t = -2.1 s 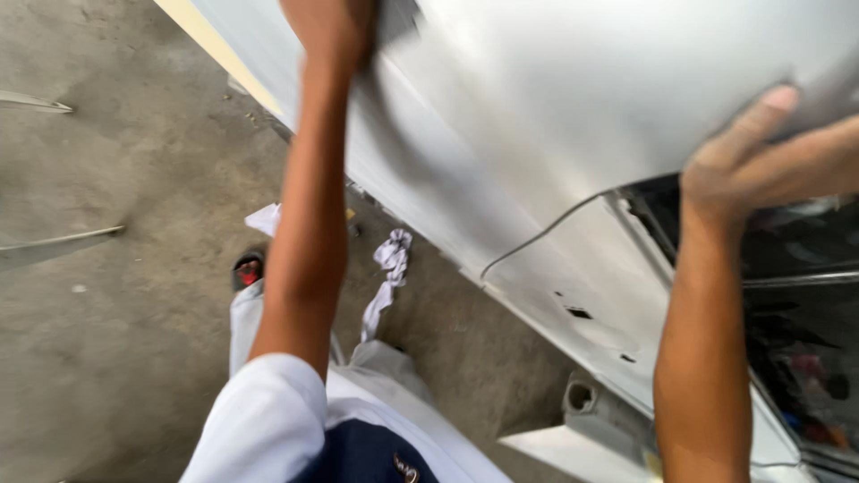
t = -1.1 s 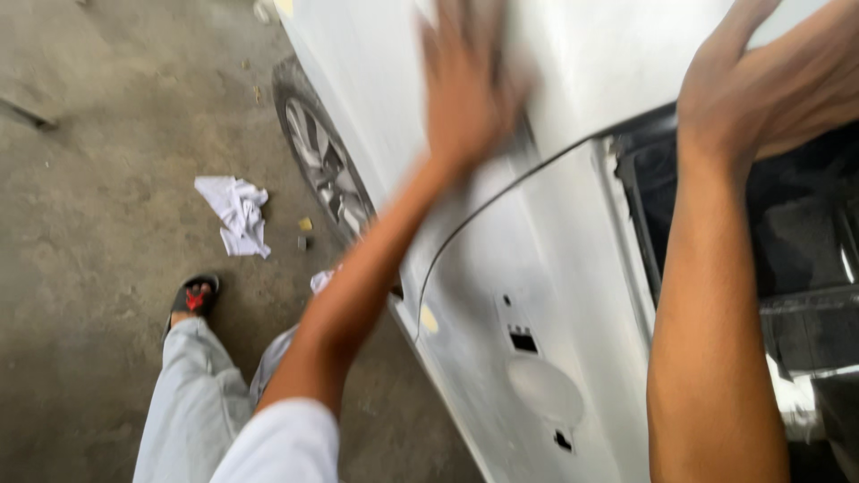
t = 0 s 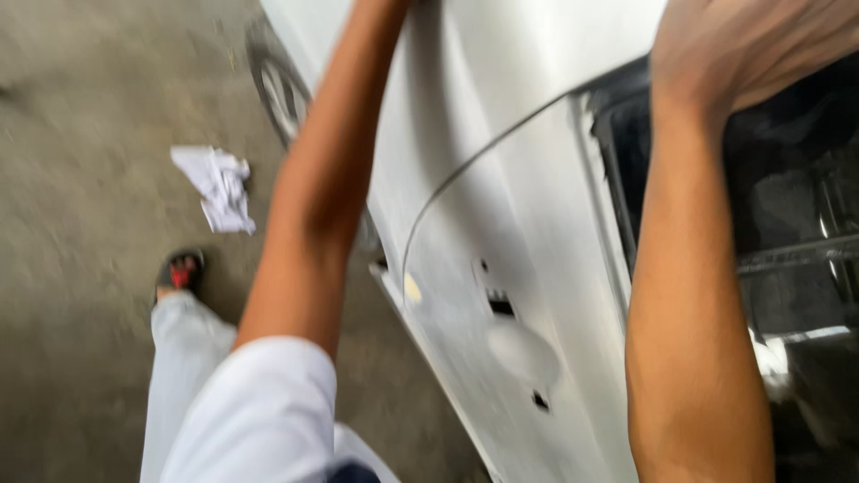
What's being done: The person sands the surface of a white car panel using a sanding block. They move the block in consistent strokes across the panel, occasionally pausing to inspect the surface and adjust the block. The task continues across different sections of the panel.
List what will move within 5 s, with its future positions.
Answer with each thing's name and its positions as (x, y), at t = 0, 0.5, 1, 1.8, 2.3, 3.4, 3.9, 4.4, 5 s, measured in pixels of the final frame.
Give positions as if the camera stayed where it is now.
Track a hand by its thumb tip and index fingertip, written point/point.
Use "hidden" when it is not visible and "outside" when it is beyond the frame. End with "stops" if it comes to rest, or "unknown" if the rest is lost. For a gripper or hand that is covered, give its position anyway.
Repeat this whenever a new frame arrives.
grey sandpaper-wrapped sanding block: hidden (448, 3) (500, 123) (421, 21) (411, 25) (421, 77) outside (419, 71) (411, 66)

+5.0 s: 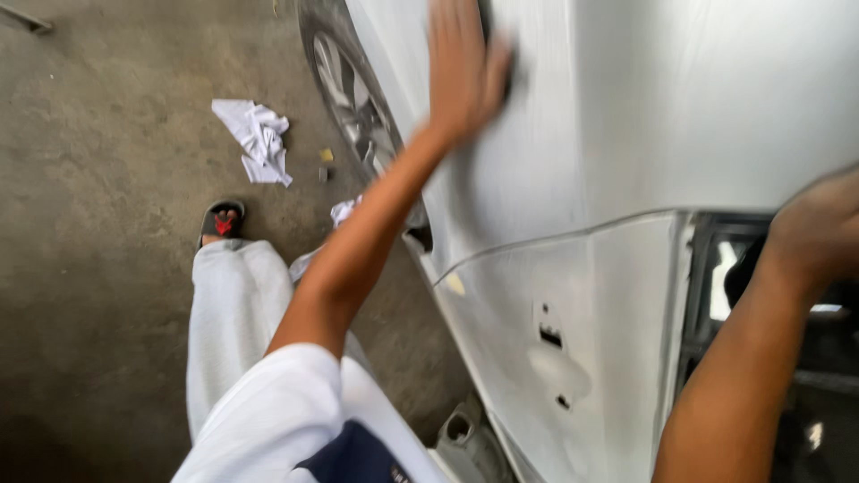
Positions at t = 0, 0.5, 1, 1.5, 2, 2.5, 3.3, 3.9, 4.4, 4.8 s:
grey sandpaper-wrapped sanding block: (481, 56) (559, 61) (535, 116) (483, 39) (496, 54) (469, 136) (359, 209) (390, 229) (386, 216) (352, 151)
left hand: (503, 68)/(466, 18) (546, 78)/(539, 36) (554, 106)/(527, 44) (505, 35)/outside (537, 123)/(493, 35) (460, 177)/(489, 161) (328, 218)/(345, 170) (363, 279)/(387, 183) (374, 228)/(384, 189) (358, 158)/(338, 125)

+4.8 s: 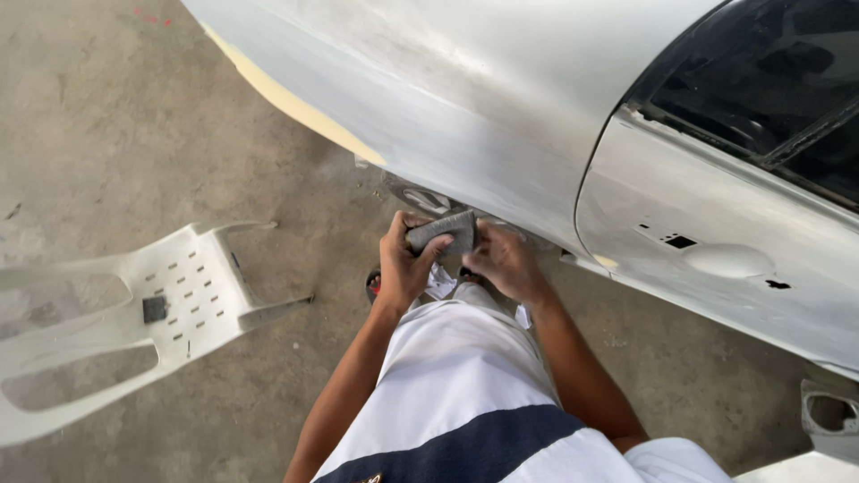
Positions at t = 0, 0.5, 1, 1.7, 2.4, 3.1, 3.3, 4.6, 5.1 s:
grey sandpaper-wrapped sanding block: (444, 235) (450, 242) (471, 238) (491, 240) (480, 248) (479, 249) (480, 251) (486, 267) (473, 249)
left hand: (450, 236)/(427, 228) (458, 247)/(437, 242) (479, 246)/(464, 222) (496, 244)/(487, 230) (466, 204)/(463, 214) (489, 224)/(477, 230) (491, 225)/(479, 226) (480, 212)/(482, 217) (479, 205)/(467, 223)
right hand: (463, 258)/(460, 243) (473, 248)/(469, 242) (486, 231)/(498, 248) (493, 239)/(508, 244) (484, 248)/(502, 250) (489, 254)/(484, 248) (501, 252)/(487, 254) (524, 246)/(506, 250) (502, 232)/(502, 244)

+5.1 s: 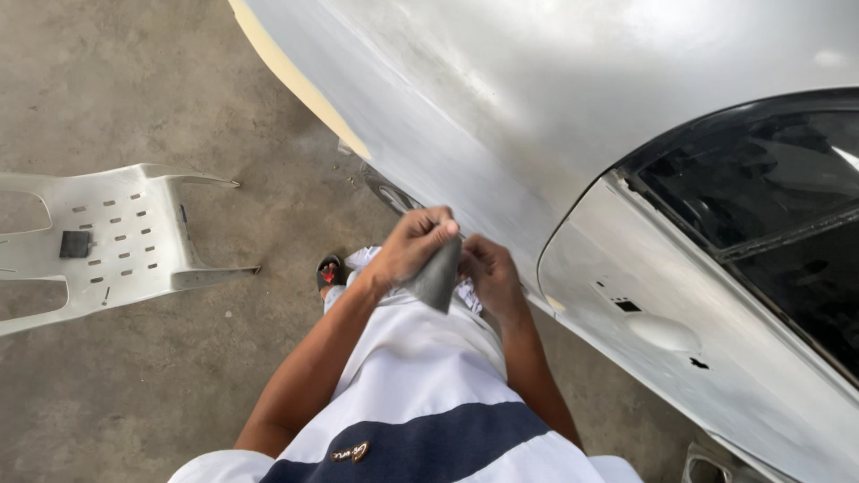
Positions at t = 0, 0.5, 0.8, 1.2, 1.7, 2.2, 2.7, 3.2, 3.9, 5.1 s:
grey sandpaper-wrapped sanding block: (438, 266) (470, 247) (558, 176) (530, 180) (555, 182) (559, 218) (457, 312) (494, 108) (599, 214) (629, 229)
left hand: (454, 225)/(438, 240) (462, 206)/(453, 215) (395, 212)/(392, 215) (295, 280)/(299, 280) (257, 318)/(254, 318) (267, 304)/(269, 299) (430, 303)/(426, 302) (399, 319)/(398, 308) (331, 477)/(333, 476) (390, 334)/(390, 316)
right hand: (468, 256)/(466, 266) (490, 266)/(462, 236) (572, 197)/(540, 165) (518, 190)/(506, 147) (530, 201)/(548, 146) (565, 239)/(539, 220) (465, 318)/(459, 308) (527, 137)/(492, 136) (572, 184)/(542, 175) (608, 213)/(584, 207)

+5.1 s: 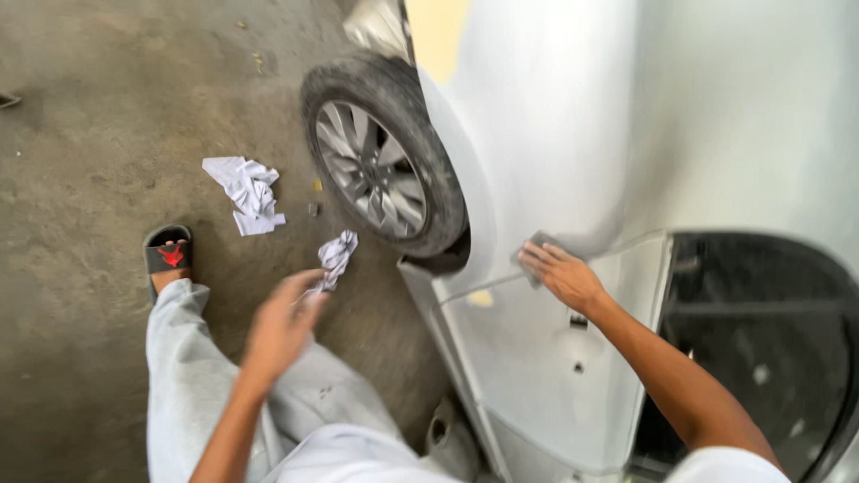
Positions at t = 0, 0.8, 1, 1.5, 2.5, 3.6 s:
grey sandpaper-wrapped sanding block: (544, 258) (538, 258) (519, 129) (537, 163) (538, 185) hidden
left hand: (317, 293)/(317, 271) (395, 259)/(390, 243) (423, 246)/(418, 230) (413, 238)/(408, 217) (337, 264)/(331, 248) (353, 265)/(351, 250)
right hand: (533, 240)/(515, 227) (530, 237)/(511, 227) (532, 154)/(519, 135) (536, 178)/(519, 161) (539, 180)/(521, 166) unknown

